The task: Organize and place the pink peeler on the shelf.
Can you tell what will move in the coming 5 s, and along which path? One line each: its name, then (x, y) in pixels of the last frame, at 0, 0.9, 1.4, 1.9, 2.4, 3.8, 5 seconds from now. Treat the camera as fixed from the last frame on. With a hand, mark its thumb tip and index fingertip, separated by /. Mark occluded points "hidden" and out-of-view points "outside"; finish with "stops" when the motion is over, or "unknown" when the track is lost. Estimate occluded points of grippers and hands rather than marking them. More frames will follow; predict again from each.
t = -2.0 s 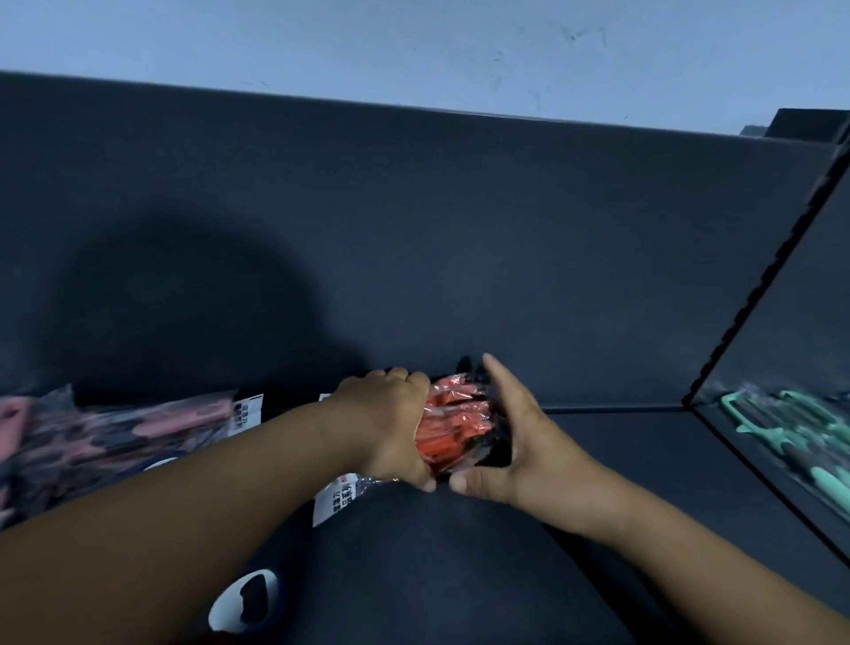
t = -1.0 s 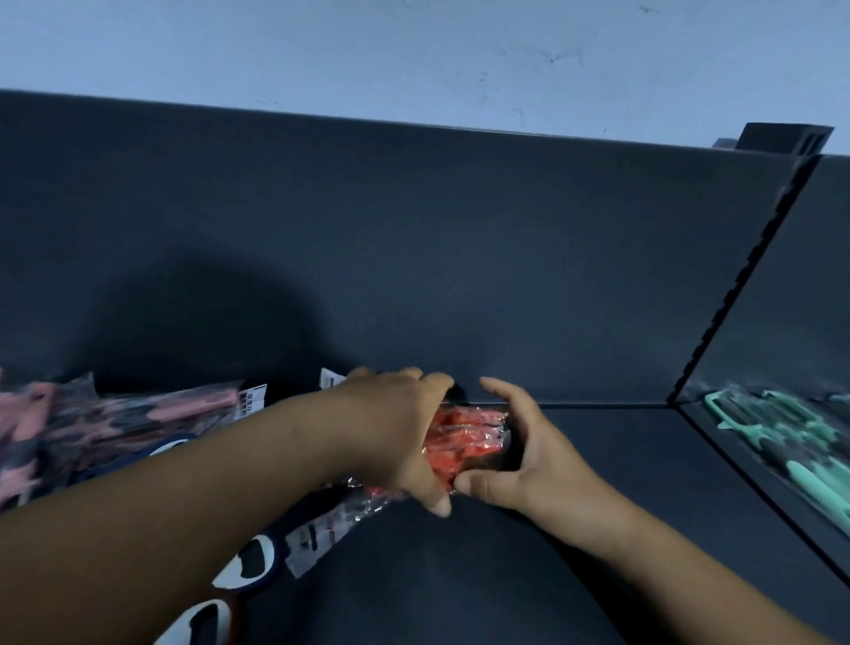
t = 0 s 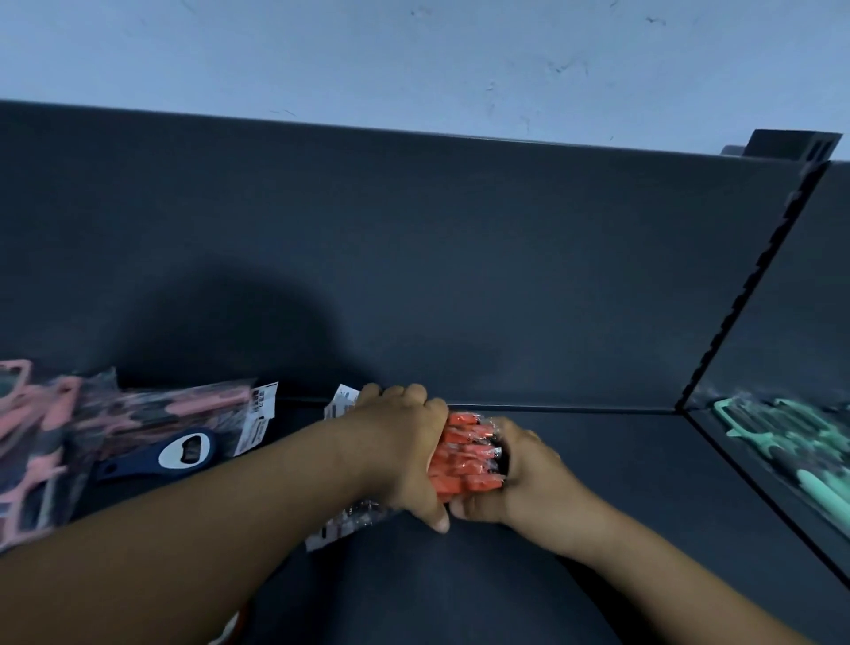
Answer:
bundle of packaged orange peelers: (446, 456) (432, 428) (436, 415) (350, 431) (79, 621) hidden outside
left hand: (456, 526)/(446, 425) (447, 481)/(438, 399) (454, 469)/(437, 393) (401, 375)/(419, 391) (197, 500)/(230, 514) outside outside
right hand: (439, 512)/(451, 442) (444, 448)/(453, 389) (437, 461)/(463, 368) (374, 380)/(361, 361) (173, 487)/(235, 411) unknown

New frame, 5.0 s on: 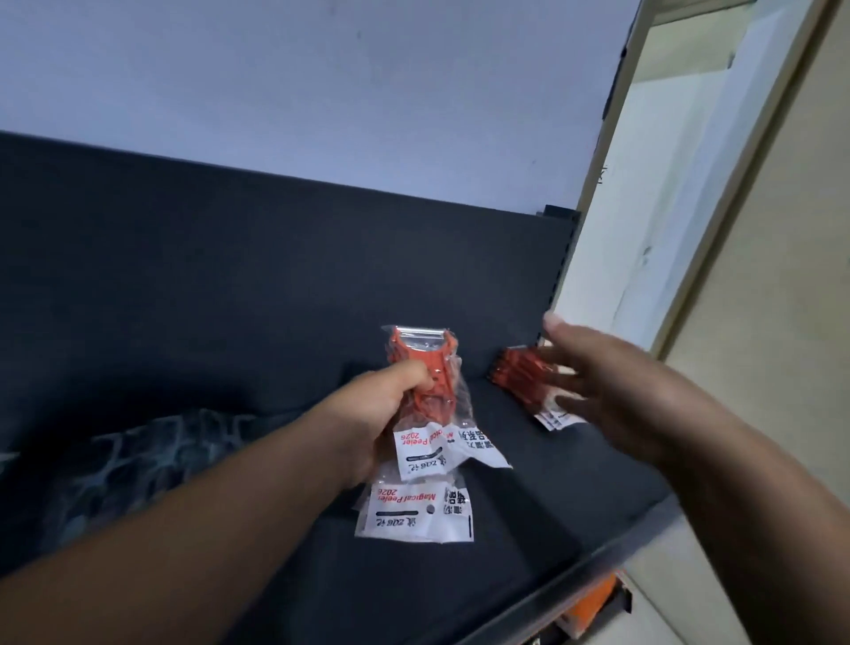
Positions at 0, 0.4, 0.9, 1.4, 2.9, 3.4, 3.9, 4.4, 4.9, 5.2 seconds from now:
bundle of packaged orange peelers: (422, 419) (519, 369) (530, 376) (525, 380) (525, 385) (528, 388) (527, 392) (527, 392) hidden hidden
stack of packaged orange peelers: (531, 383) (531, 383) (542, 386) (535, 388) (539, 386) (541, 389) (554, 381) (554, 381) hidden hidden
left hand: (434, 388)/(448, 404) (510, 355)/(518, 361) (512, 364)/(523, 371) (512, 362)/(521, 370) (504, 365)/(458, 348) (504, 350)/(460, 349) (492, 354)/(458, 311) (284, 445)/(197, 355) unknown
right hand: (531, 316)/(516, 337) (560, 337)/(564, 345) (533, 357)/(519, 363) (517, 363)/(504, 356) (528, 370)/(515, 361) (527, 357)/(523, 343) (516, 334)/(505, 310) (338, 414)/(321, 346) unknown

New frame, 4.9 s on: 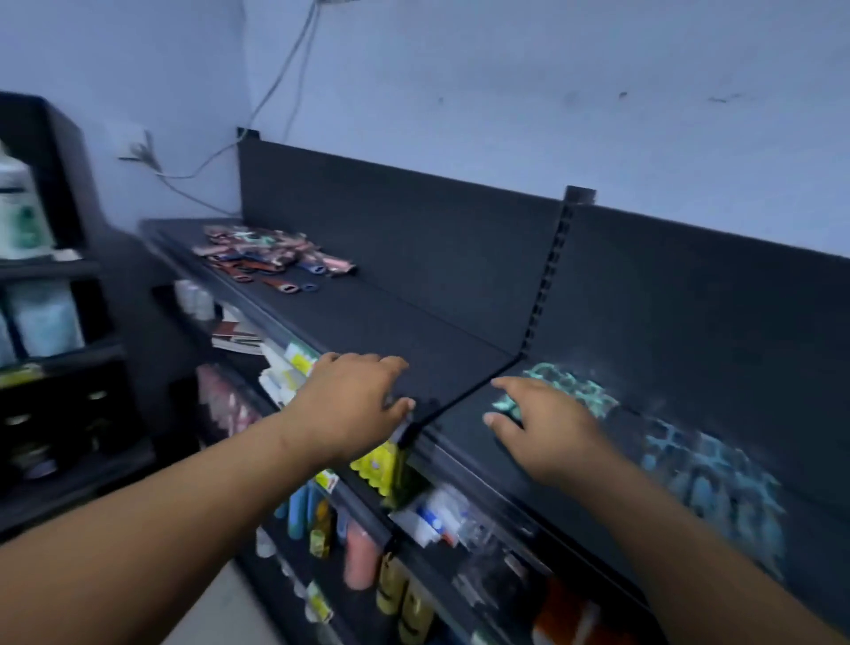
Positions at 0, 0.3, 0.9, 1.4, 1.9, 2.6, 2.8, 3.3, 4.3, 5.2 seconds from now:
packaged orange peeler: hidden hidden hidden hidden (262, 236) (262, 236) (262, 236) (262, 236) hidden (246, 245)
left hand: (418, 392)/(410, 353) (298, 360)/(293, 331) (256, 274)/(249, 256) (222, 240)/(220, 231) (207, 214)/(205, 212) (203, 218)/(206, 221) (205, 219)/(207, 219) (209, 220)/(210, 216) (197, 222)/(206, 221) (201, 220)/(207, 218)
right hand: (485, 408)/(491, 372) (372, 358)/(380, 329) (307, 285)/(313, 269) (267, 259)/(277, 247) (241, 230)/(252, 223) (217, 233)/(219, 225) (221, 227)/(219, 230) (213, 216)/(212, 216) (223, 210)/(220, 211) (227, 231)/(237, 228)

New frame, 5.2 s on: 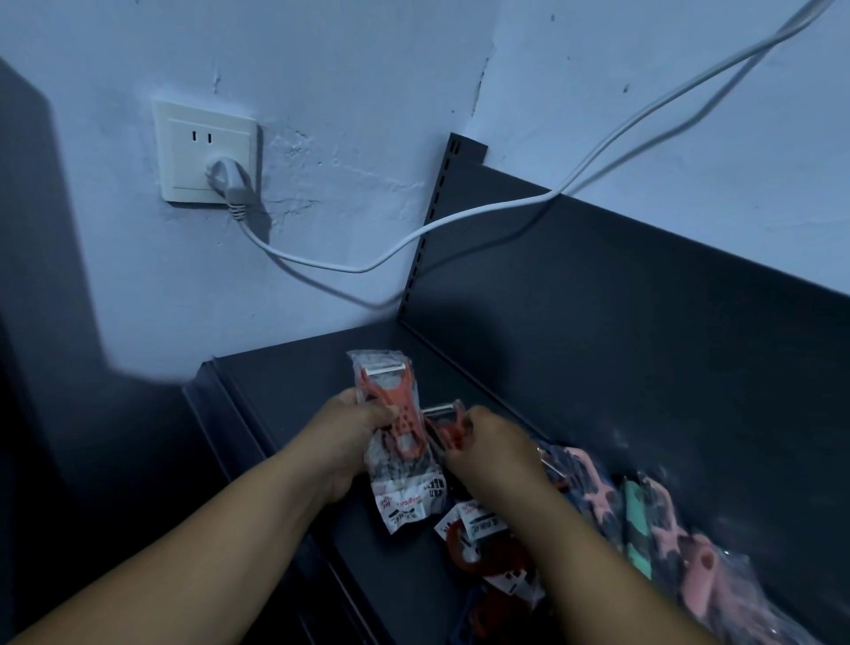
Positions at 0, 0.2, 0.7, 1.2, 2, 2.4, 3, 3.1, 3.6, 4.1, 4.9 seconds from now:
small bunch of packaged orange peelers: (397, 434) (399, 432) (407, 433) (417, 445) (408, 440) (416, 442) (410, 442) (412, 432) (449, 431) (480, 454) outside
packaged orange peeler: (452, 436) (473, 418) hidden hidden hidden hidden hidden hidden hidden hidden hidden
packaged orange peeler: hidden hidden (549, 493) (549, 493) (498, 415) (528, 385) hidden hidden hidden hidden hidden
packaged mint green peeler: (637, 532) (637, 532) (637, 532) (637, 532) (637, 532) (637, 532) (637, 532) (637, 532) outside (793, 623) outside
left hand: (391, 418)/(402, 406) (396, 416)/(407, 404) (435, 419)/(442, 418) (432, 434)/(438, 430) (423, 437)/(428, 421) (431, 432)/(429, 415) (432, 426)/(439, 429) (435, 416)/(438, 417) (480, 416)/(486, 424) (525, 446)/(535, 458) outside
right hand: (449, 446)/(463, 422) (463, 403)/(479, 399) (446, 426)/(418, 418) (557, 498)/(563, 468) (483, 415)/(503, 391) (516, 381)/(525, 373) (462, 451)/(465, 421) (543, 461)/(551, 421) (727, 643)/(713, 561) outside/(825, 628) outside

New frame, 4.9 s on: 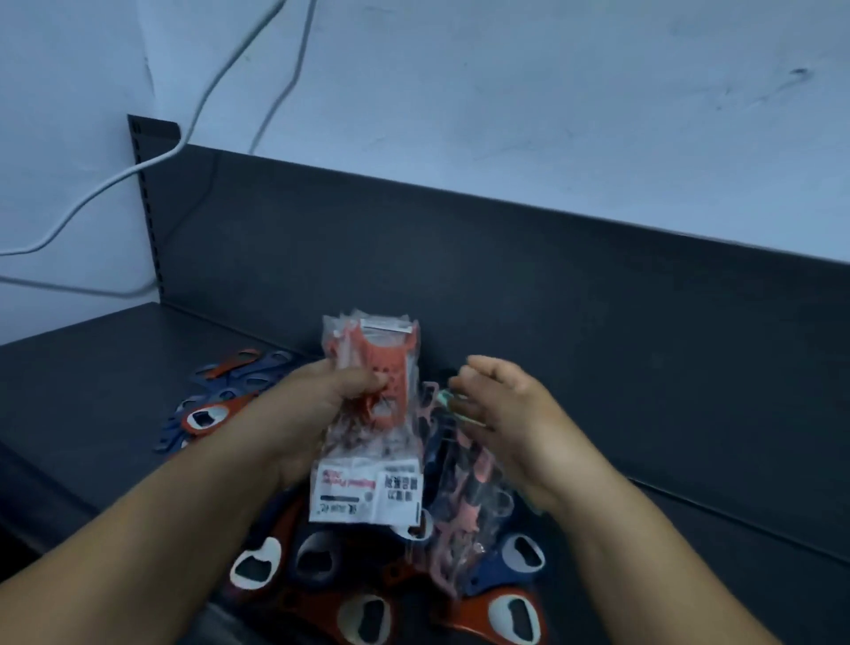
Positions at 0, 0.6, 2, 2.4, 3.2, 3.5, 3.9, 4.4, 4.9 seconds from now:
small bunch of packaged orange peelers: (372, 412) (397, 511) outside hidden hidden hidden outside hidden hidden
packaged mint green peeler: (452, 403) (493, 440) stops
left hand: (383, 385)/(393, 384) (398, 459)/(403, 432) outside unknown
right hand: (454, 370)/(457, 365) (397, 452)/(381, 429) outside unknown

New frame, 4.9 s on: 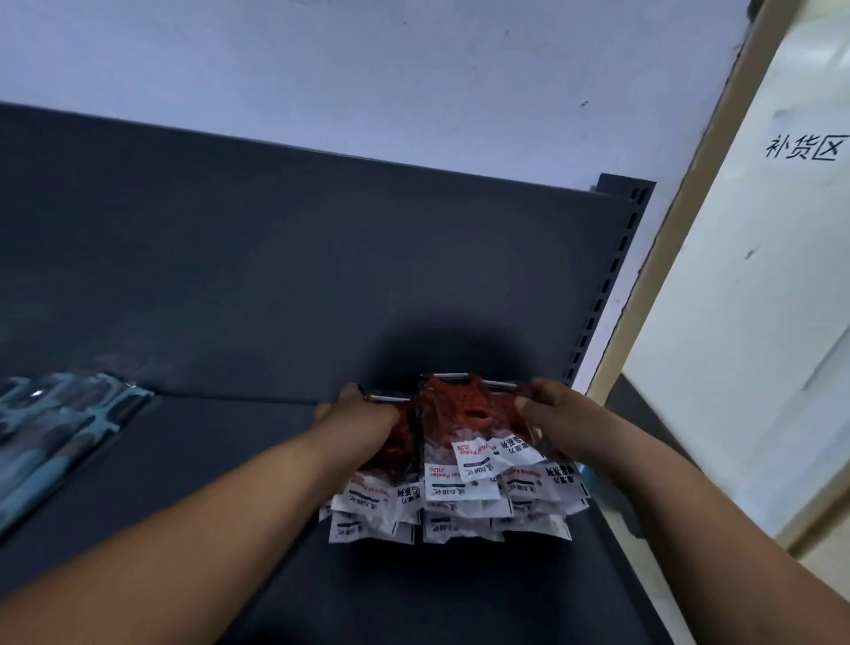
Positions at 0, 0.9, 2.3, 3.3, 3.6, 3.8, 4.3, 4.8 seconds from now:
stack of packaged orange peelers: (523, 455) (470, 478) hidden hidden hidden hidden hidden hidden
small bunch of packaged orange peelers: (379, 465) (311, 536) hidden hidden hidden hidden hidden hidden
left hand: (400, 412)/(379, 398) outside unknown
right hand: (512, 400)/(512, 402) (103, 404)/(135, 349) outside outside outside outside outside outside

